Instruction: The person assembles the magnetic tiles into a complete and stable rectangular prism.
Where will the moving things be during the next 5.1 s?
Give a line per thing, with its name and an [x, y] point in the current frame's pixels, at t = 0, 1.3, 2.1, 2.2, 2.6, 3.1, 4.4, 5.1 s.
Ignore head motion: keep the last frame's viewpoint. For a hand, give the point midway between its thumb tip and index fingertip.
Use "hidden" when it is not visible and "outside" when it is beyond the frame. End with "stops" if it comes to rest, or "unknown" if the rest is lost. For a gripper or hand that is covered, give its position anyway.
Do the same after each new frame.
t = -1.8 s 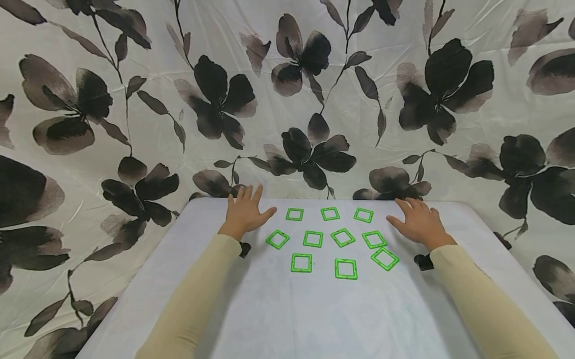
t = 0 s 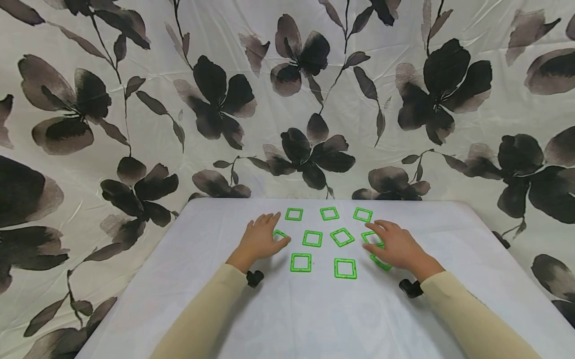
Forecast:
green square magnetic tile: [301, 262] [301, 262] [301, 262] [301, 262] [302, 262] [305, 263] [312, 264] [315, 264]
left hand: [276, 224] [292, 247] [300, 260] [299, 261] [301, 262] [303, 263] [311, 263] [313, 263]
right hand: [356, 234] [338, 251] [333, 263] [333, 264] [331, 266] [330, 265] [324, 264] [322, 263]

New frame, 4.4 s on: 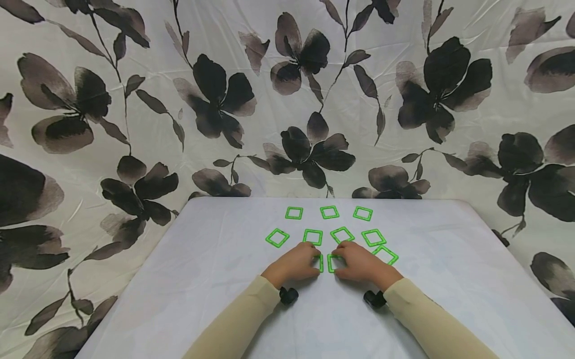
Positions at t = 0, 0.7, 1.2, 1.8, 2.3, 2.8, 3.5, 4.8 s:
left hand: [311, 262] [313, 262] [313, 262] [309, 255] [293, 242] [280, 239] stops

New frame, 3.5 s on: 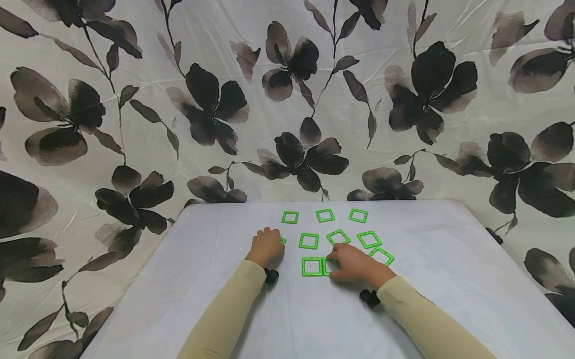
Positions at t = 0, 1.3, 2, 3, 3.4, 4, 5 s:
green square magnetic tile: [275, 241] [278, 243] [287, 246] [294, 257] [297, 259] stops
left hand: [271, 242] [274, 243] [283, 245] [290, 255] [292, 257] stops

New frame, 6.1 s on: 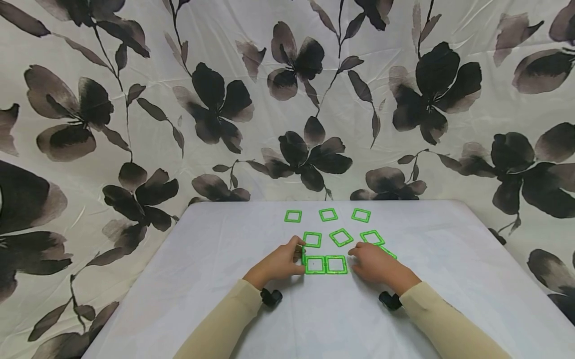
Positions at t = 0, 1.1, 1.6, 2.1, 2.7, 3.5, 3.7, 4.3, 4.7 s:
green square magnetic tile: [385, 256] [385, 256] [383, 258] [384, 258] [382, 259] [375, 256] [370, 256] [352, 261] [340, 263]
right hand: [342, 259] [365, 262] [369, 263] [371, 265] [372, 264] [363, 255] [359, 256] [341, 255] [331, 255]

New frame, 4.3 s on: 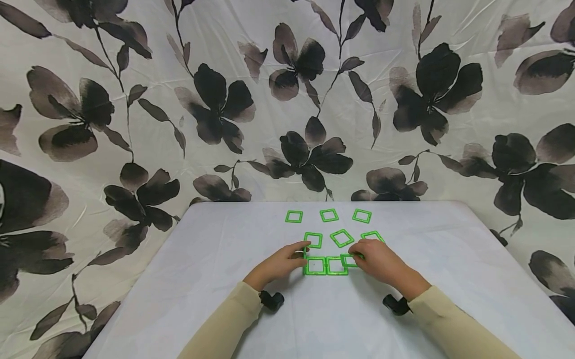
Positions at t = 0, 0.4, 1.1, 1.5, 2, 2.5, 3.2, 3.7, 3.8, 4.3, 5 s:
green square magnetic tile: [352, 261] [340, 263] [327, 267] [324, 270] [318, 269] stops
right hand: [341, 255] [331, 256] [318, 260] [315, 262] [310, 262] [307, 261] [307, 261] [313, 256] [315, 254] [333, 248] [349, 243]

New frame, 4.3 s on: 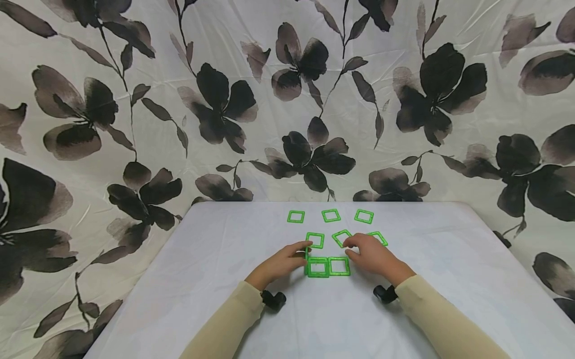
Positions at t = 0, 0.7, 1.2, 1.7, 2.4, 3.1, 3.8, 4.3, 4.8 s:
green square magnetic tile: [376, 240] [376, 240] [374, 240] [374, 240] [374, 242] [370, 248] [370, 251] [372, 254] [367, 260]
right hand: [335, 248] [351, 243] [362, 241] [366, 245] [368, 248] [361, 250] [359, 251] [360, 251] [355, 253]

